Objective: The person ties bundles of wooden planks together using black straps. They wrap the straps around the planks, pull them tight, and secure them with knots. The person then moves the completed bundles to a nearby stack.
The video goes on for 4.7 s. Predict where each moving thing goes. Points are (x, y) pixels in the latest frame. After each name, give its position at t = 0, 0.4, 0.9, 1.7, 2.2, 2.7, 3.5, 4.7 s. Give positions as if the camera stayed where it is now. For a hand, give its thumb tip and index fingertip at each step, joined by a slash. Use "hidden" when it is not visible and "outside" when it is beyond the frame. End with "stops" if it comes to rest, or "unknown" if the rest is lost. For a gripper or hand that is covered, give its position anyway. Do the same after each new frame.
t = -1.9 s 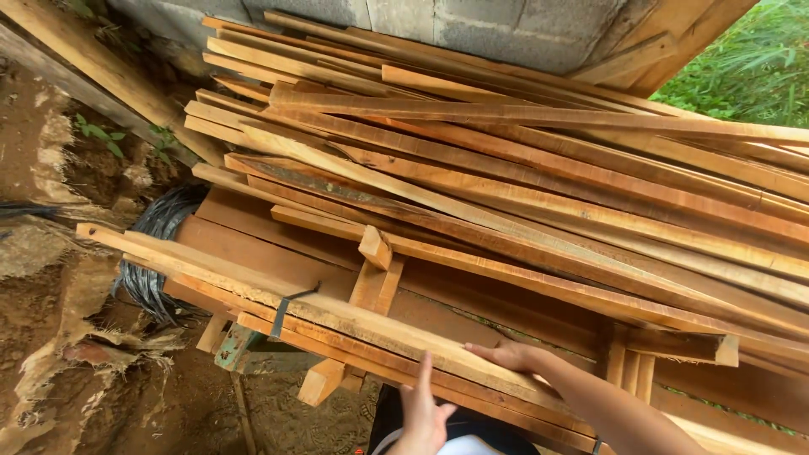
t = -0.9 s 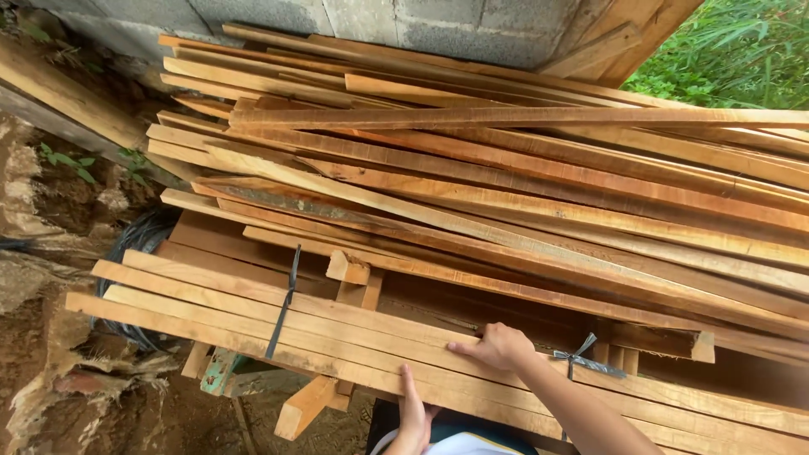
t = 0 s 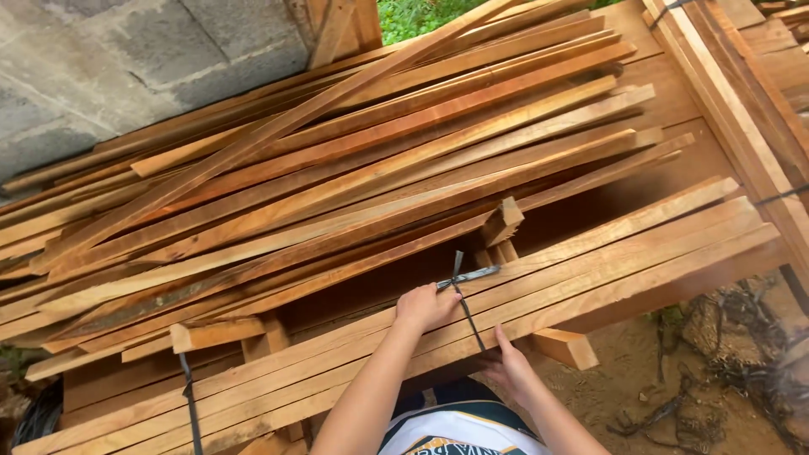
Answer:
strapped bundle of wooden planks: (373, 354) (371, 354) (372, 352) (365, 367) (352, 380) (351, 379) (348, 398) outside
left hand: (457, 297)/(434, 300) (462, 300)/(439, 299) (468, 308)/(441, 292) (310, 423)/(330, 417) (279, 429)/(310, 411) (274, 426)/(300, 405) outside/(269, 443) (781, 367)/(708, 323)
right hand: (497, 326)/(487, 340) (502, 318)/(489, 313) (504, 311)/(491, 308) (403, 315)/(415, 296) (412, 336)/(438, 312) (418, 336)/(440, 319) (435, 336)/(452, 284) outside

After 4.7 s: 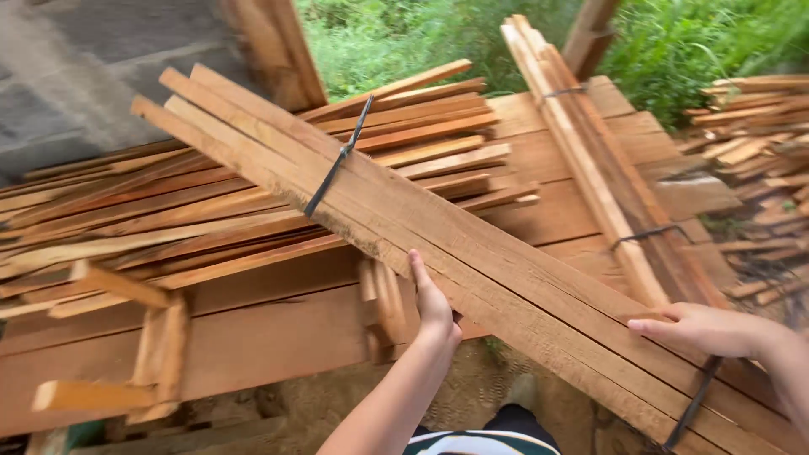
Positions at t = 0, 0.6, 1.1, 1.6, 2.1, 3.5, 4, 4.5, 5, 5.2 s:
strapped bundle of wooden planks: (499, 288) (590, 242) (579, 217) (560, 176) (564, 168) (567, 172) (575, 165) (584, 169) (592, 158) (587, 156)
left hand: (410, 256)/(425, 257) (576, 174)/(574, 201) (574, 155)/(567, 184) (552, 119)/(543, 145) (557, 114)/(550, 144) (586, 212)/(598, 238) (603, 228)/(605, 252) (610, 242)/(624, 267) (609, 241)/(621, 261) (597, 254)/(584, 253)
right hand: (640, 327)/(644, 331) (712, 305)/(704, 328) (679, 264)/(669, 292) (639, 198)/(631, 226) (635, 198)/(623, 225) (663, 239)/(642, 254) (663, 246)/(646, 263) (669, 251)/(654, 272) (680, 236)/(682, 251) (687, 245)/(686, 244)

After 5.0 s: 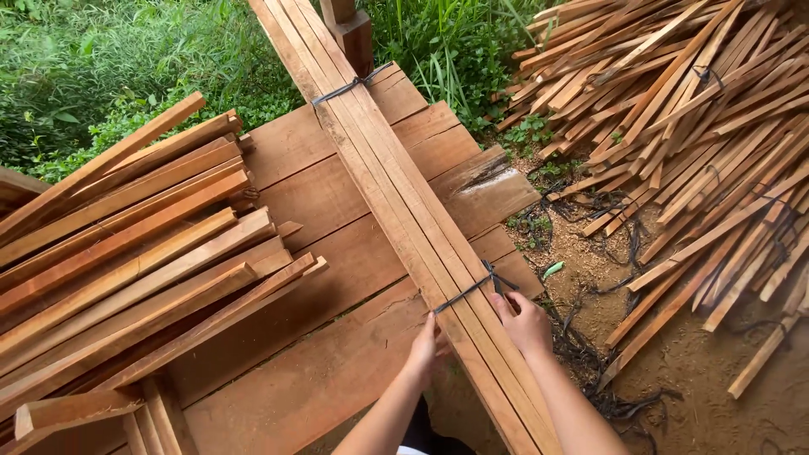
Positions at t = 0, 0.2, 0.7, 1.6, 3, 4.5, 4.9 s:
strapped bundle of wooden planks: (407, 200) (291, 98) stops
wooden plank with dark bark edge: (82, 356) (82, 356) (82, 356) (82, 356) (82, 356) outside outside
left hand: (428, 315)/(442, 338) (411, 344)/(405, 333) (225, 390)/(205, 363) outside outside outside outside
right hand: (496, 297)/(506, 301) (498, 315)/(502, 308) (281, 379)/(289, 354) outside/(17, 439) outside outside outside

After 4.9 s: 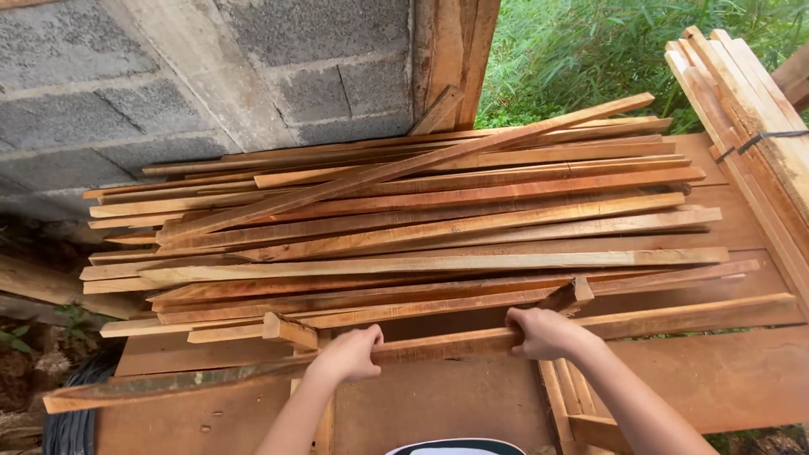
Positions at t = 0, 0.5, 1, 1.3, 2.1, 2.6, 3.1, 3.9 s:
wooden plank with dark bark edge: (442, 344) (435, 345) (438, 352) (442, 361) (447, 394) (451, 425) (451, 423) (451, 418)
left hand: (368, 370)/(373, 351) (376, 360)/(385, 350) (407, 370)/(388, 345) (406, 389)/(392, 359) (401, 411)/(392, 388) (409, 425)/(397, 421) (408, 423)/(399, 417) (404, 408)/(398, 420)
right hand: (515, 356)/(517, 333) (490, 346)/(491, 339) (471, 357)/(487, 335) (483, 364)/(490, 345) (483, 402)/(488, 380) (486, 430)/(493, 411) (480, 427)/(490, 409) (483, 370)/(491, 355)

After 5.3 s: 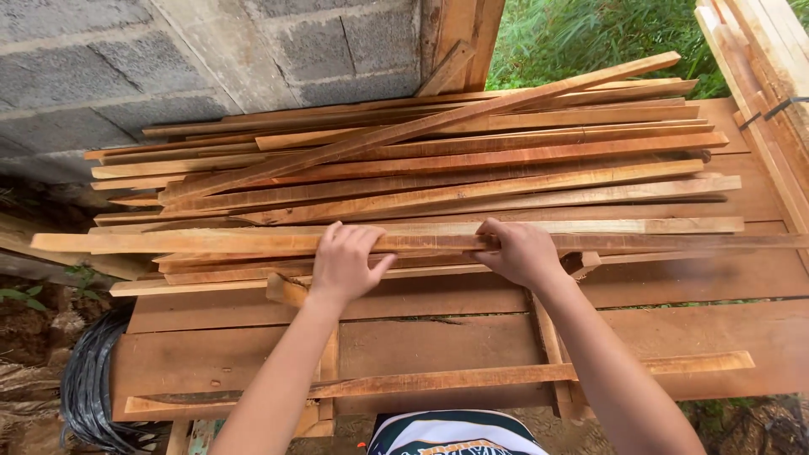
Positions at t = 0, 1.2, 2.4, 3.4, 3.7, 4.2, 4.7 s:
straight light-orange wooden plank: (436, 243) (442, 318) (451, 368) (448, 366) (447, 366) (443, 365) (438, 370)
left hand: (393, 258)/(384, 233) (406, 334)/(402, 315) (420, 395)/(403, 358) (409, 396)/(400, 358) (409, 394)/(400, 356) (409, 391)/(401, 354) (403, 403)/(393, 370)
right hand: (478, 257)/(484, 236) (451, 330)/(454, 311) (453, 396)/(458, 357) (449, 398)/(454, 357) (450, 398)/(455, 354) (449, 398)/(454, 355) (452, 387)/(462, 364)

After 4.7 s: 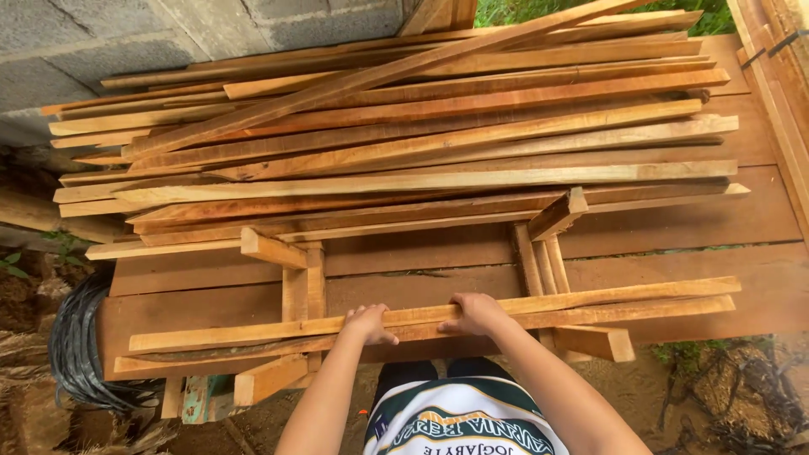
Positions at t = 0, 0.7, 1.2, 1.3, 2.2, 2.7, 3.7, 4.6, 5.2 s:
wooden plank with dark bark edge: (423, 331) (423, 331) (426, 330) (426, 331) (426, 292) (428, 270) (435, 297) (435, 309) (430, 311)
straight light-orange wooden plank: (430, 313) (433, 314) (433, 313) (433, 312) (432, 317) (430, 317) (438, 328) (437, 325) (429, 326)
left hand: (396, 345)/(387, 314) (397, 342)/(390, 314) (398, 340)/(389, 307) (400, 340)/(389, 307) (387, 304)/(395, 291) (407, 319)/(403, 299) (415, 341)/(395, 294) (413, 337)/(396, 302) (398, 342)/(398, 304)
right hand: (443, 328)/(453, 308) (447, 329)/(462, 308) (448, 321)/(452, 304) (442, 325)/(451, 305) (453, 299)/(453, 289) (444, 302)/(449, 291) (434, 298)/(435, 292) (422, 313)/(445, 307) (431, 336)/(441, 304)

